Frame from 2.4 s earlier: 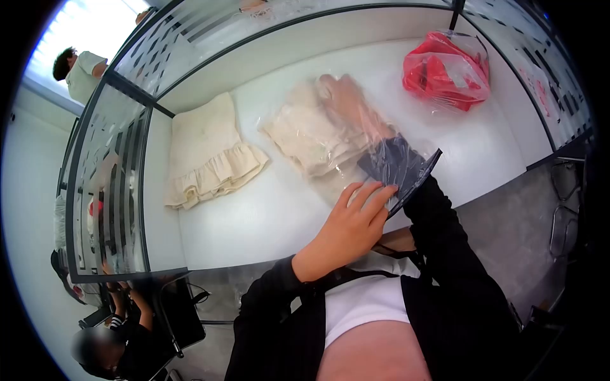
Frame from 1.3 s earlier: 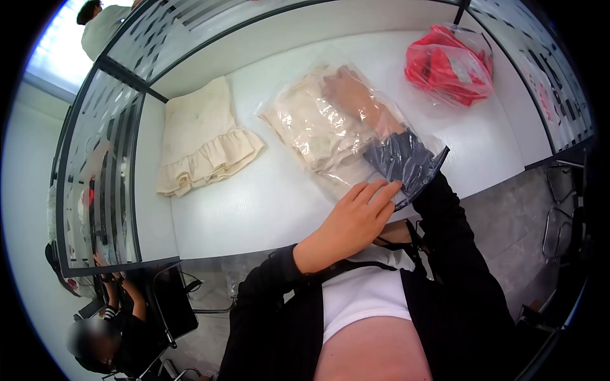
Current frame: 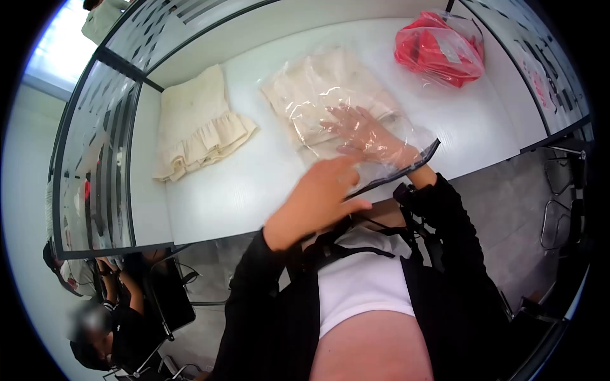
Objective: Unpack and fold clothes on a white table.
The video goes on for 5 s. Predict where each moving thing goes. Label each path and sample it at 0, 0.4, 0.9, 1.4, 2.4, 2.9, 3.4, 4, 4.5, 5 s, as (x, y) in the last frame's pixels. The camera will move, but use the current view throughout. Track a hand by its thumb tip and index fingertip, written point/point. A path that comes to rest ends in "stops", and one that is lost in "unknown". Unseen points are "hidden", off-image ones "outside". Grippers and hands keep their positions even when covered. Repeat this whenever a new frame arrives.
clear plastic bag with black zip strip: (345, 122) (347, 131) (347, 126) (346, 123) (351, 136) (347, 135) stops
folded cream garment with faint green print: (326, 103) (328, 108) (331, 113) (332, 111) (340, 122) (333, 124) (329, 125) (330, 127) stops
left hand: (363, 203)/(352, 184) (274, 134)/(276, 125) (322, 150)/(321, 121) (324, 117)/(314, 90) (321, 214)/(326, 191) (313, 222)/(317, 210) (316, 212)/(315, 208) (319, 210)/(318, 206) (312, 195)/(311, 192) (316, 197)/(316, 195)
right hand: (339, 146)/(326, 122) (304, 159)/(289, 136) (387, 177)/(366, 156) (362, 126)/(358, 100) (426, 155)/(431, 140) (338, 210)/(331, 200) (331, 212)/(332, 207) (334, 209)/(334, 205) (338, 191)/(339, 186) (335, 195)/(336, 190)

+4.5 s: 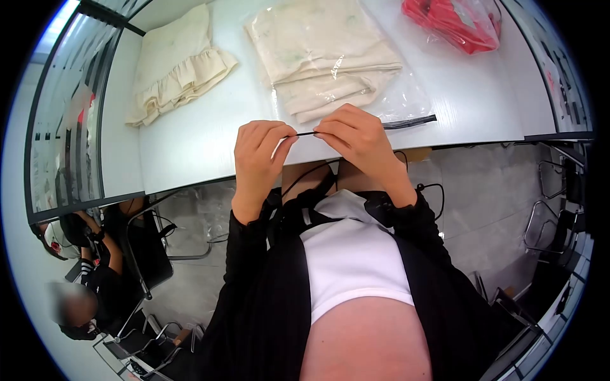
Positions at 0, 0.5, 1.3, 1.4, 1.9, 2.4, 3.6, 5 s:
clear plastic bag with black zip strip: (334, 67) (335, 70) (339, 70) (339, 71) (342, 77) (351, 79) (348, 68) (344, 76)
folded cream garment with faint green print: (323, 56) (324, 60) (328, 62) (329, 63) (332, 68) (340, 70) (338, 59) (335, 69)
left hand: (291, 137)/(290, 132) (296, 139)/(296, 136) (304, 138)/(303, 136) (304, 140)/(303, 137) (304, 141)/(303, 139) (323, 143)/(324, 140) (330, 135)/(335, 121) (329, 133)/(328, 129)
right hand: (323, 135)/(324, 129) (318, 139)/(320, 133) (330, 140)/(330, 134) (330, 141)/(330, 136) (341, 141)/(345, 136) (345, 144)/(351, 139) (355, 128)/(359, 122) (353, 129)/(359, 126)

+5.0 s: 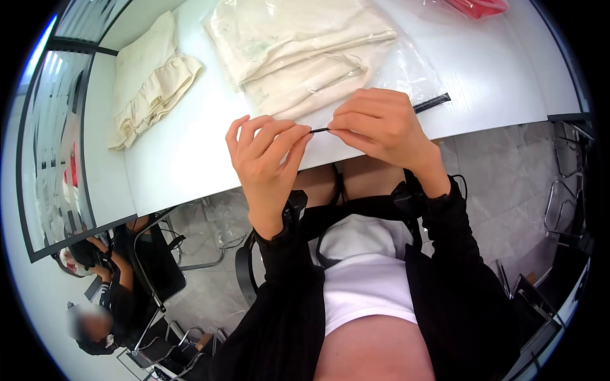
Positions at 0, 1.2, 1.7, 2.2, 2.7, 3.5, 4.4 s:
left hand: (308, 136)/(304, 132) (314, 130)/(307, 128) (312, 123)/(309, 124) (316, 124)/(311, 123) (310, 125)/(312, 125) (307, 127)/(305, 130) (294, 127)/(293, 126)
right hand: (338, 128)/(345, 122) (336, 129)/(340, 121) (340, 124)/(347, 117) (340, 123)/(347, 118) (338, 129)/(344, 122) (358, 124)/(366, 116) (353, 120)/(360, 115)

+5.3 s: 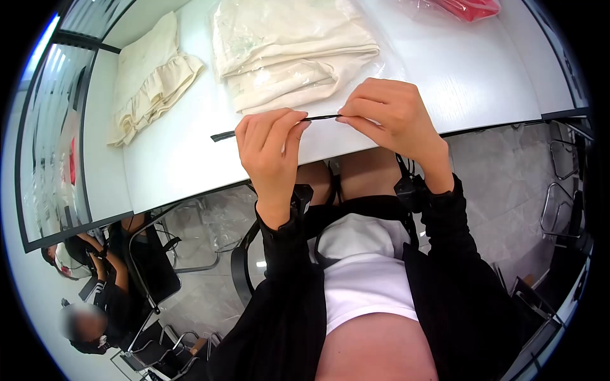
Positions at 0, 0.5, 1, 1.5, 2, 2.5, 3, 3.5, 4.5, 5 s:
left hand: (303, 122)/(298, 116) (308, 123)/(307, 123) (314, 123)/(308, 118) (310, 123)/(309, 121) (326, 118)/(323, 113) (324, 119)/(321, 114) (324, 119)/(323, 115) (325, 123)/(322, 118) stops
right hand: (344, 119)/(357, 114) (340, 122)/(349, 114) (339, 120)/(345, 116) (345, 124)/(352, 114) (350, 117)/(357, 111) (357, 117)/(360, 108) (354, 115)/(357, 108) (347, 118)/(349, 111) (348, 122)/(348, 113) (346, 124)/(346, 113)

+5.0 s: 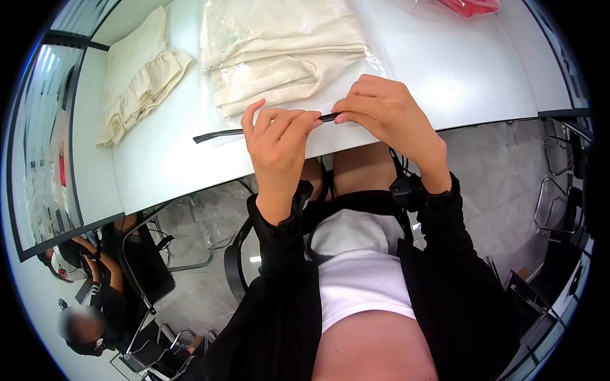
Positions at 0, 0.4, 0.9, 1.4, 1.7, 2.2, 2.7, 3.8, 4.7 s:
left hand: (315, 122)/(314, 117) (315, 121)/(314, 116) (321, 122)/(318, 114) (318, 123)/(318, 117) (316, 124)/(318, 119) (321, 123)/(319, 118) (321, 124)/(320, 120) (330, 120)/(329, 123) (348, 112)/(348, 107)
right hand: (341, 121)/(341, 109) (340, 119)/(343, 111) (341, 120)/(345, 112) (360, 112)/(354, 107) (357, 111)/(352, 108) (353, 122)/(350, 112) (351, 119)/(353, 115) (377, 118)/(380, 111) (384, 109)/(390, 106)

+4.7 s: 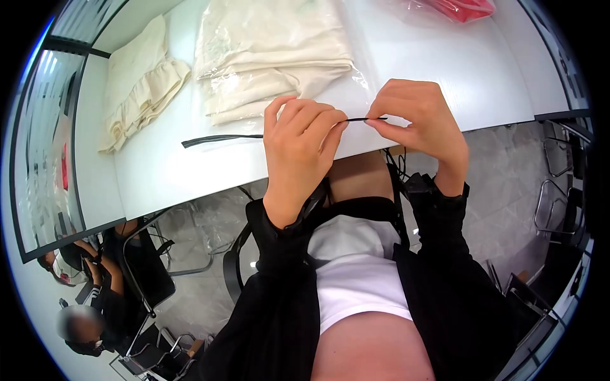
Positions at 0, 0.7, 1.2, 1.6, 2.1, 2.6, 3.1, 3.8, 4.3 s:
clear plastic bag with black zip strip: (276, 67) (274, 63) (270, 67) (266, 65) (265, 65) (267, 64) (272, 75) (264, 76) (148, 59)
folded cream garment with faint green print: (272, 58) (271, 55) (269, 58) (265, 57) (264, 57) (263, 53) (269, 60) (257, 58) (143, 44)
left hand: (339, 123)/(339, 119) (342, 118)/(340, 112) (342, 125)/(341, 123) (340, 125)/(339, 121) (340, 125)/(339, 121) (294, 143)/(295, 120) (264, 192)/(244, 148) (197, 80)/(201, 53) (100, 85)/(92, 52)
right hand: (375, 119)/(381, 116) (376, 111)/(378, 107) (369, 120)/(371, 117) (361, 117)/(363, 112) (362, 120)/(365, 117) (373, 124)/(368, 118) (391, 96)/(387, 92) (330, 29)/(319, 13) outside

